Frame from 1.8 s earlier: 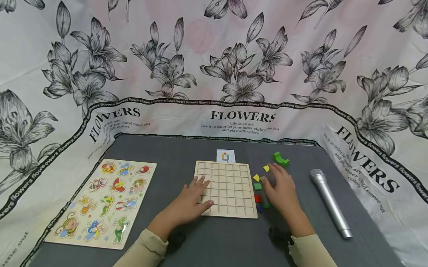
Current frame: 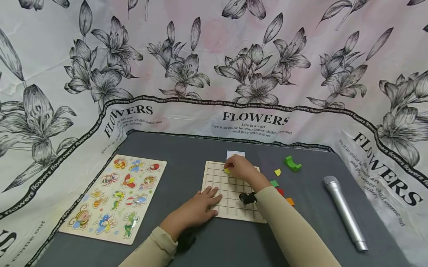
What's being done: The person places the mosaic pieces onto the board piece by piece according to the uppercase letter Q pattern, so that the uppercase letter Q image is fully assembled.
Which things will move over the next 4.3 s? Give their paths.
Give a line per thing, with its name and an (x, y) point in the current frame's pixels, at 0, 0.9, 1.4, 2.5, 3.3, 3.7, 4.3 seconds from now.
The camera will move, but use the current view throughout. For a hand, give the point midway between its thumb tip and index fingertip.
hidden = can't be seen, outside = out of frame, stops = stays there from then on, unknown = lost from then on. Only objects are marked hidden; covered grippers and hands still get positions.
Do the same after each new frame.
red square piece: (280, 191) (280, 191) (280, 191) (280, 191) (245, 171) (233, 171) (232, 174)
right hand: (230, 168) (228, 171) (259, 160) (284, 192) (251, 171) (238, 169) (237, 172)

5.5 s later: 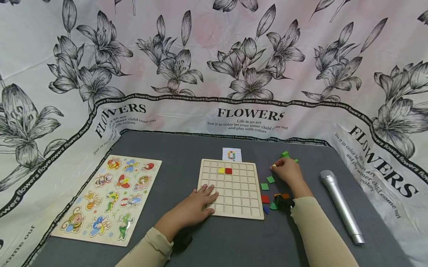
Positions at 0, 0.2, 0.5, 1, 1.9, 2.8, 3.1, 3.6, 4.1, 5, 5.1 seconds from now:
yellow quarter-circle piece: (272, 167) (273, 165) (271, 163) (237, 169) stops
green square piece: (271, 179) (271, 179) (271, 179) (271, 179) (271, 179) (271, 179) (271, 179) (271, 179) (272, 180) (236, 175) (236, 176)
right hand: (276, 167) (275, 166) (272, 163) (241, 165) (237, 169) (246, 163) (273, 163) (273, 177) (274, 178) (241, 172) (241, 173)

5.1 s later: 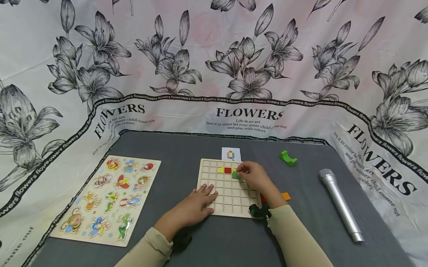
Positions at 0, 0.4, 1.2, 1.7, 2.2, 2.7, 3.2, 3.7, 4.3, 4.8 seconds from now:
green square piece: (264, 186) (264, 186) (264, 186) (264, 185) (263, 184) (238, 182) stops
right hand: (240, 172) (239, 176) (268, 177) (267, 185) (268, 183) (243, 179) (240, 183) (260, 174) (287, 194) (290, 194)

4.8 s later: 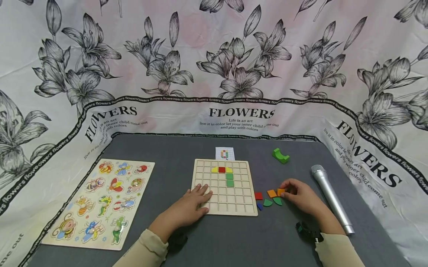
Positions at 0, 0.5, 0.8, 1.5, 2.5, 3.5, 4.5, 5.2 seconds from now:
orange square piece: (281, 192) (246, 175) (218, 172) (214, 175) stops
orange square piece: (272, 194) (272, 194) (272, 194) (272, 194) (272, 194) (246, 177) (214, 183) (214, 182)
right hand: (282, 191) (250, 174) (223, 170) (218, 174) (271, 182) (251, 176) (218, 181) (233, 169)

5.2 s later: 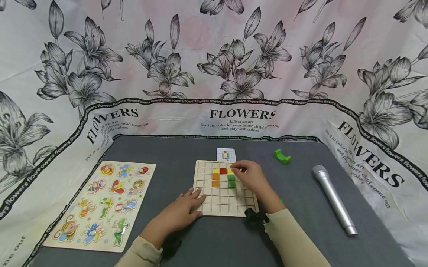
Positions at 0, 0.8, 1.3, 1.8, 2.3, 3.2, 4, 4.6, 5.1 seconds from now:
green quarter-circle piece: (280, 202) (281, 202) (264, 197) (216, 191) stops
red square piece: (260, 197) (260, 197) (260, 197) (260, 197) (260, 197) (260, 197) (261, 195) (232, 187) (224, 191)
right hand: (235, 170) (282, 201) (267, 195) (220, 188) (218, 190) (254, 180) (264, 194) (238, 185) (228, 189)

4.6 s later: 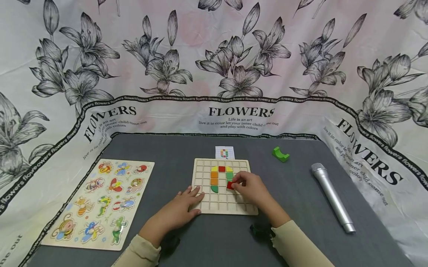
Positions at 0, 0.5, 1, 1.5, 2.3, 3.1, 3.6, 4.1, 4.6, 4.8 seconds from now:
red square piece: (230, 185) (222, 189) stops
green quarter-circle piece: (268, 202) (268, 202) (268, 201) (268, 201) (263, 194) (230, 189) stops
right hand: (236, 184) (226, 187) (238, 178) (272, 196) (264, 192) (234, 184) (234, 187) (233, 188) (262, 199) (261, 205)

